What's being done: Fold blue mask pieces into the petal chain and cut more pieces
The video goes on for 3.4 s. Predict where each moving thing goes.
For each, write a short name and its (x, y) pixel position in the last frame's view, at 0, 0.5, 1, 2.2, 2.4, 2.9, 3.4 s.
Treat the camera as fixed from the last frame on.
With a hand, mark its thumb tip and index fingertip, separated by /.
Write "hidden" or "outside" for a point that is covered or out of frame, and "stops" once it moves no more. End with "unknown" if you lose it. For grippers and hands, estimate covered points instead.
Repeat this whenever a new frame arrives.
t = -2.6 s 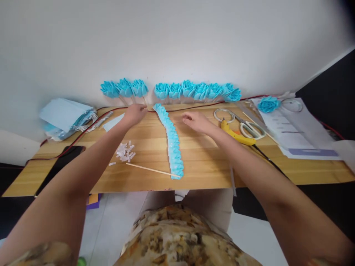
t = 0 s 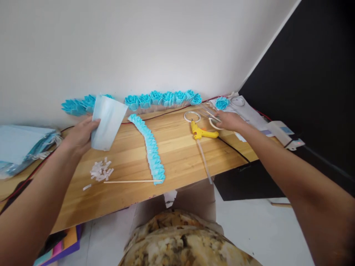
light blue mask sheet: (108, 123) (111, 116) (126, 112) (118, 119) (114, 119) (123, 125) (128, 125)
white-handled scissors: (211, 116) (210, 107) (162, 100) (166, 103) (166, 108) (163, 129) (166, 130)
left hand: (108, 121)/(108, 118) (123, 121)/(126, 119) (134, 112)/(138, 119) (126, 119)/(130, 122) (124, 118)/(127, 122) (132, 122)/(136, 123) (136, 123)/(138, 121)

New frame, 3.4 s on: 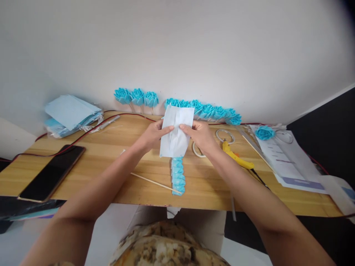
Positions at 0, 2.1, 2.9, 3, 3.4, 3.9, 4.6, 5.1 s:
light blue mask sheet: (176, 131) (155, 118) (151, 118) (150, 119) (142, 121) (145, 125) (158, 133) (158, 121)
white-handled scissors: (197, 148) (197, 148) (197, 148) (197, 148) (197, 148) (198, 141) (183, 109) (188, 102)
yellow hot glue gun: (235, 157) (233, 157) (251, 160) (254, 159) stops
left hand: (176, 128)/(175, 125) (160, 118)/(158, 114) (158, 118)/(154, 114) (158, 119)/(153, 116) (150, 121)/(145, 118) (152, 124)/(149, 120) (161, 125)/(161, 125) (172, 135)/(174, 121)
right hand: (179, 125)/(181, 129) (241, 162)/(238, 156) (262, 164)/(256, 157) (252, 154)/(245, 149) (227, 136)/(224, 137) (200, 143)/(202, 136) (173, 120)/(180, 113) (174, 112)/(181, 109)

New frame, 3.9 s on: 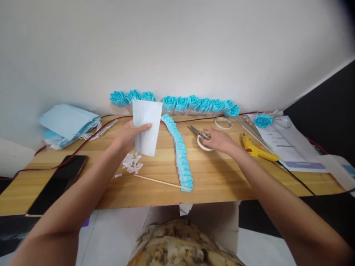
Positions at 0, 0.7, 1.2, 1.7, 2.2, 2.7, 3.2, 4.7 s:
light blue mask sheet: (146, 126) (160, 133) (159, 121) (148, 98) (160, 102) stops
white-handled scissors: (201, 137) (187, 106) (191, 99) (193, 108) (194, 112) stops
left hand: (153, 125)/(149, 121) (163, 124)/(162, 125) (175, 134)/(175, 119) (163, 96)/(157, 86) (174, 101)/(172, 100) (177, 102)/(173, 97) stops
right hand: (202, 138)/(203, 131) (174, 119)/(180, 110) (175, 110)/(180, 106) (182, 119)/(178, 118) (183, 126)/(178, 125) (183, 125)/(180, 124) (183, 124)/(181, 125) (181, 127)/(183, 130)

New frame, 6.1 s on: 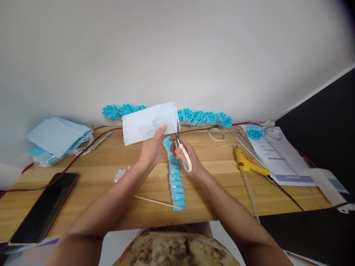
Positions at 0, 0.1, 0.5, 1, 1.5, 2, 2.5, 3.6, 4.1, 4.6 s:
light blue mask sheet: (150, 123) (150, 123) (151, 122) (151, 123) (154, 125) (153, 127) (154, 125) (154, 126) stops
left hand: (167, 125)/(164, 124) (167, 126)/(165, 128) (169, 128)/(163, 131) (170, 128)/(163, 136) (174, 129)/(170, 142) (172, 129)/(168, 142) (172, 131)/(166, 141) stops
right hand: (175, 148)/(170, 143) (175, 148)/(170, 143) (178, 147)/(171, 142) (178, 147)/(173, 147) (176, 145)/(172, 142) (177, 145)/(172, 143) (179, 147)/(171, 144) (178, 145)/(175, 148) stops

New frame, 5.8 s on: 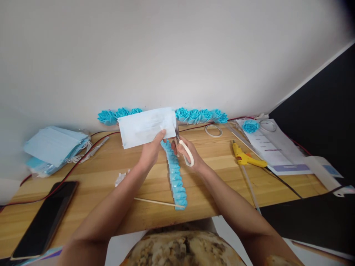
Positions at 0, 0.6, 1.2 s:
left hand: (165, 130)/(161, 138) (166, 132)/(163, 141) (168, 134)/(165, 145)

